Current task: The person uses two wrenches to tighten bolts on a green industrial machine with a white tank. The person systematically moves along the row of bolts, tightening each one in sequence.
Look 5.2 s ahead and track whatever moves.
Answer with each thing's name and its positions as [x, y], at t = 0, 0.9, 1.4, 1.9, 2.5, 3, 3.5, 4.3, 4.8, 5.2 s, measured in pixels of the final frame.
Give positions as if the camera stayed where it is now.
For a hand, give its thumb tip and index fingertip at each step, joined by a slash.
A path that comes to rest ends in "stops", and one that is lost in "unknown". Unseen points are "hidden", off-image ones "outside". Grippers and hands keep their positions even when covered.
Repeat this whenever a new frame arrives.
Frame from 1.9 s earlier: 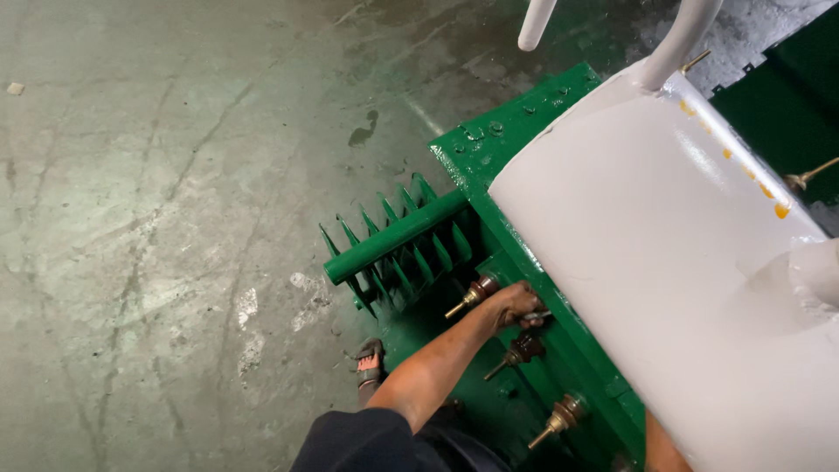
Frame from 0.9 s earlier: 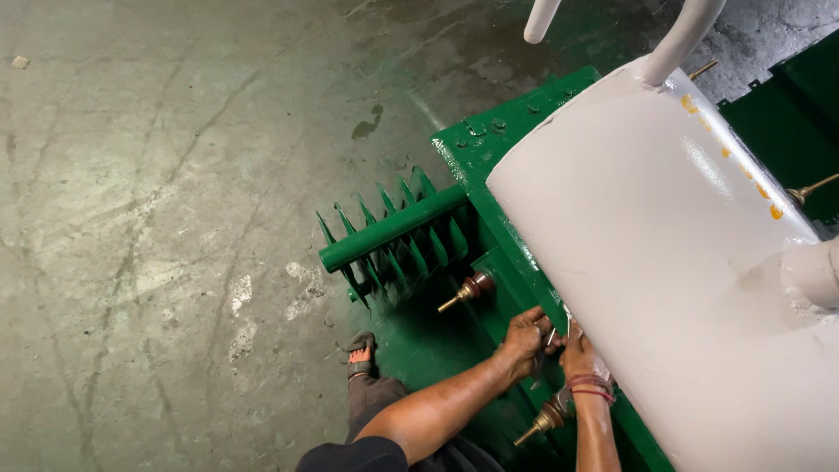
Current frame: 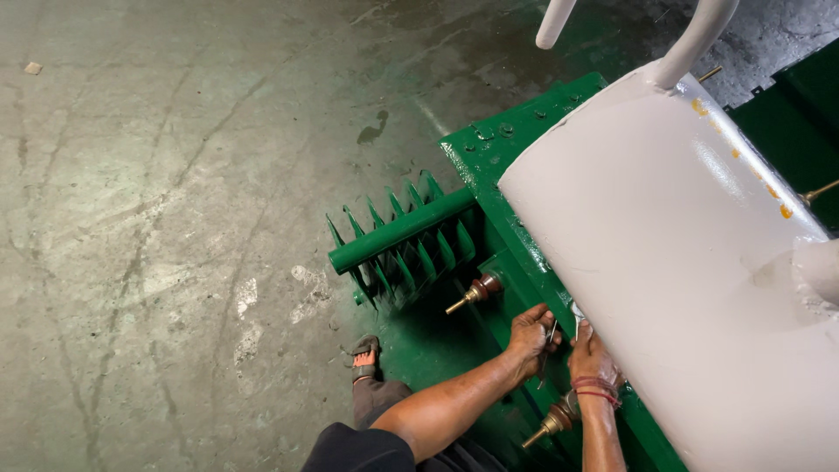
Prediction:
steel open-ended wrench: [545, 349] [531, 324] [546, 340] [541, 343] [530, 319] [559, 353] [539, 353] [546, 373] [555, 366] [563, 360]
left hand: [552, 312]/[554, 310] [543, 311]/[550, 306] [558, 312]/[564, 313] [557, 316]/[566, 314] [544, 302]/[549, 302] [566, 319]/[573, 317] [569, 324]/[566, 331] [556, 333]/[554, 328] [521, 299]/[524, 296] [512, 257]/[516, 257]
right hand: [584, 322]/[579, 337] [622, 318]/[612, 338] [610, 326]/[604, 341] [586, 321]/[583, 339] [621, 318]/[615, 332] [594, 330]/[598, 334] [642, 358]/[651, 362] [598, 352]/[602, 356] [658, 361]/[659, 375] [657, 360]/[656, 376]

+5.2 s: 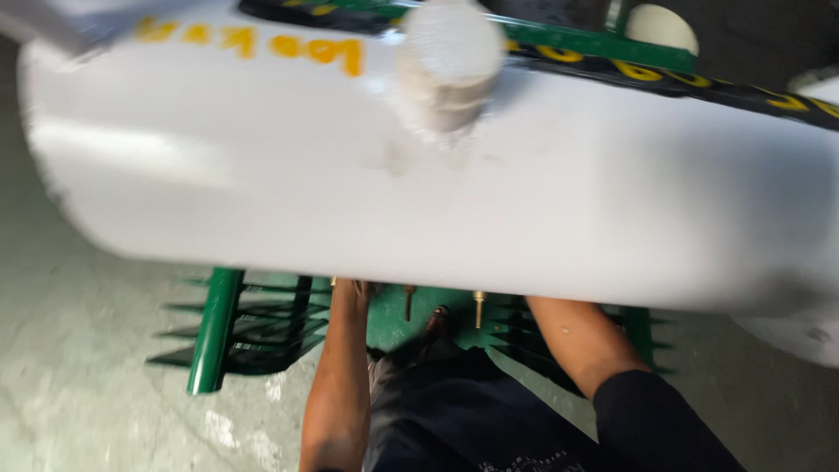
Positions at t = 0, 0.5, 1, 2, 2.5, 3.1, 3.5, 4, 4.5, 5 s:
steel open-ended wrench: [488, 274] [489, 262] [473, 255] [481, 256] [493, 259] [477, 269] [435, 243] [447, 259] [467, 272] [470, 268]
steel open-ended wrench: hidden [492, 215] [505, 209] [506, 211] [511, 219] [514, 232] [477, 210] [488, 229] [499, 248] [497, 246]
left hand: [384, 222]/[388, 218] [467, 236]/[468, 230] [463, 231]/[463, 222] [469, 216]/[479, 212] [474, 229]/[478, 219] [471, 245]/[477, 237] [443, 227]/[449, 233] [448, 233]/[457, 228] [453, 240]/[454, 228] [457, 237]/[462, 237]
right hand: [553, 211]/[563, 219] [484, 209]/[493, 222] [487, 198]/[508, 222] [495, 204]/[514, 227] [496, 202]/[515, 226] [508, 227]/[503, 205] [524, 198]/[526, 201] [509, 203]/[511, 207] [486, 216]/[490, 221] [482, 217]/[487, 224]

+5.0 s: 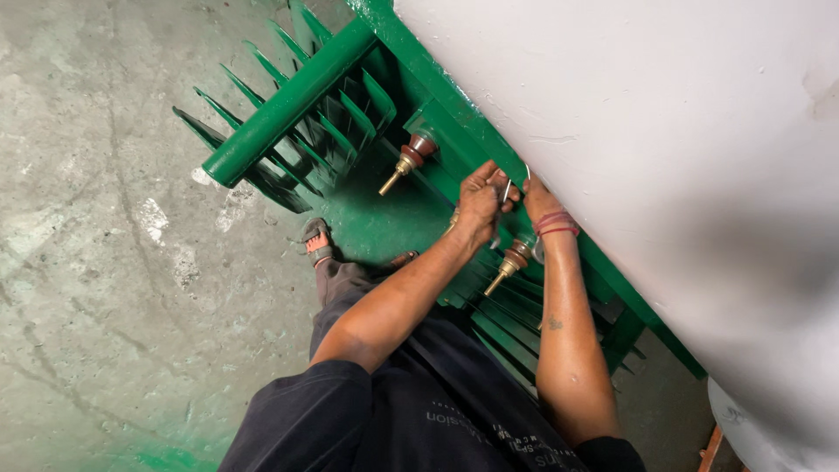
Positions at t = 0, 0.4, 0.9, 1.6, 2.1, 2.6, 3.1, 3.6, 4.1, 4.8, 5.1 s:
steel open-ended wrench: [502, 206] [479, 175] [475, 169] [466, 162] [491, 191] [499, 189] [499, 186] [500, 184] [495, 191] [501, 182] [504, 174]
steel open-ended wrench: [532, 199] [539, 181] [548, 158] [541, 168] [535, 164] [543, 151] [551, 170] [539, 138] [542, 170] [548, 172] [553, 162]
left hand: [505, 169]/[512, 171] [488, 157]/[494, 161] [490, 160]/[496, 166] [485, 150]/[487, 154] [504, 166]/[503, 162] [506, 153]/[504, 169] [514, 151]/[514, 165] [504, 149]/[506, 161] [513, 154]/[515, 161] [512, 147]/[516, 154] [505, 133]/[513, 151]
right hand: [535, 163]/[532, 174] [613, 148]/[605, 159] [573, 138]/[569, 152] [557, 147]/[555, 160] [555, 147]/[547, 163] [576, 132]/[565, 149] [562, 131]/[553, 149] [579, 118]/[567, 139] [546, 135]/[540, 156] [543, 132]/[543, 164] [543, 124]/[545, 154]

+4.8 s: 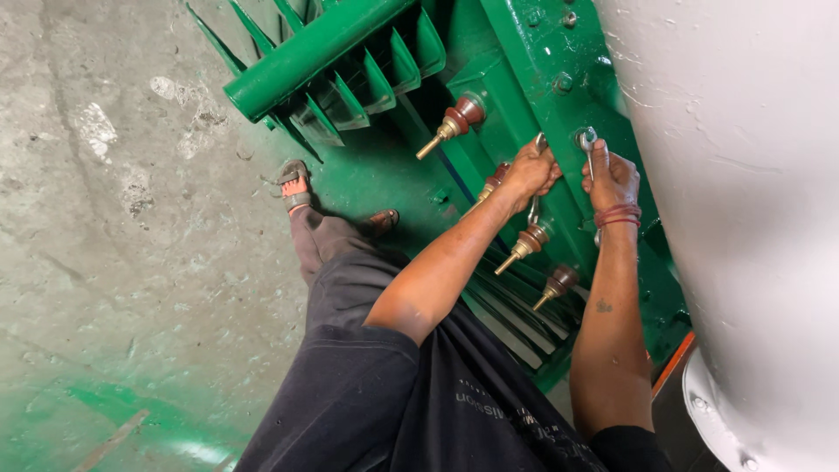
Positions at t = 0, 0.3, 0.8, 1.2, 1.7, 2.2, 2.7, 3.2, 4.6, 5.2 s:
steel open-ended wrench: [537, 180] [542, 172] [538, 165] [527, 166] [533, 162] [547, 145] [522, 171] hidden [570, 217] [545, 204]
steel open-ended wrench: [593, 181] [600, 172] [598, 168] [595, 174] [594, 173] [618, 175] [612, 215] [593, 267] [614, 261] [606, 270]
left hand: [558, 145]/[562, 154] [554, 129]/[557, 150] [556, 128]/[563, 143] [553, 128]/[558, 145] [558, 133]/[567, 133] [561, 132]/[566, 131] [549, 150]/[548, 143] unknown
right hand: [600, 139]/[587, 171] [603, 130]/[591, 161] [604, 131]/[590, 159] [601, 129]/[588, 162] [601, 128]/[587, 162] [632, 129]/[614, 156] [641, 180]/[614, 199] [621, 242]/[591, 256] [635, 232]/[622, 237] [619, 257]/[607, 253]

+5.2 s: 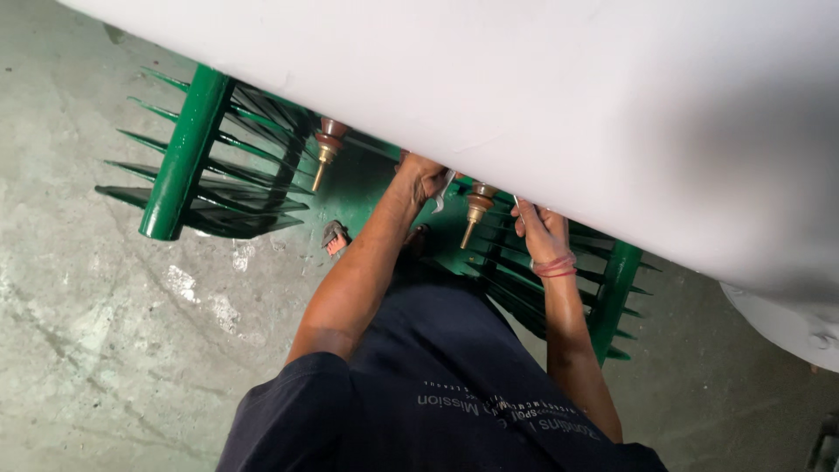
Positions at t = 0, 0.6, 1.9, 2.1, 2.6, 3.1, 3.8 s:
steel open-ended wrench: [448, 181] [448, 175] [414, 193] [414, 194] [420, 182] hidden hidden
steel open-ended wrench: [520, 214] hidden hidden hidden [478, 212] [447, 190] [405, 209]
left hand: [461, 141]/[464, 144] [466, 134]/[465, 132] [424, 133]/[428, 150] [432, 138]/[429, 153] [440, 145]/[441, 143] unknown
right hand: [522, 195]/[516, 197] [516, 153]/[525, 163] [442, 187]/[459, 170] [449, 200]/[469, 179] [489, 192]/[482, 203] [436, 162]/[433, 181] [416, 170]/[415, 172]

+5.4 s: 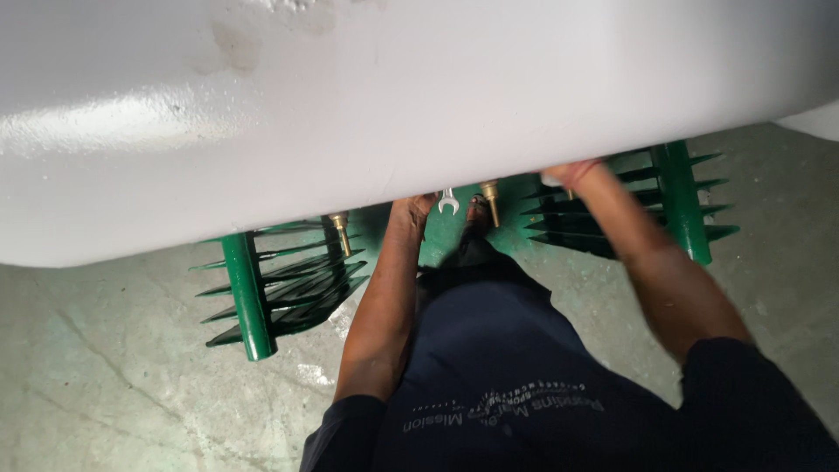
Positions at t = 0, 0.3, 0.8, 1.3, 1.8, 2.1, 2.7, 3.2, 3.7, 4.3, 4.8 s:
steel open-ended wrench: hidden hidden hidden hidden hidden [455, 165] [450, 169] [453, 184] [461, 187] [481, 171] [490, 167]
steel open-ended wrench: hidden [471, 218] [487, 200] [504, 180] [475, 212] [460, 194] [487, 160] [481, 119] [487, 112] [498, 93] [497, 94]
right hand: [509, 151]/[503, 158] [468, 175]/[465, 186] [521, 156]/[531, 166] [480, 175]/[494, 172] [472, 183]/[467, 198] [455, 170]/[449, 184] [467, 142]/[481, 160] [477, 109]/[493, 114] [483, 110]/[501, 110] [483, 95]/[520, 101] [480, 94]/[524, 103]

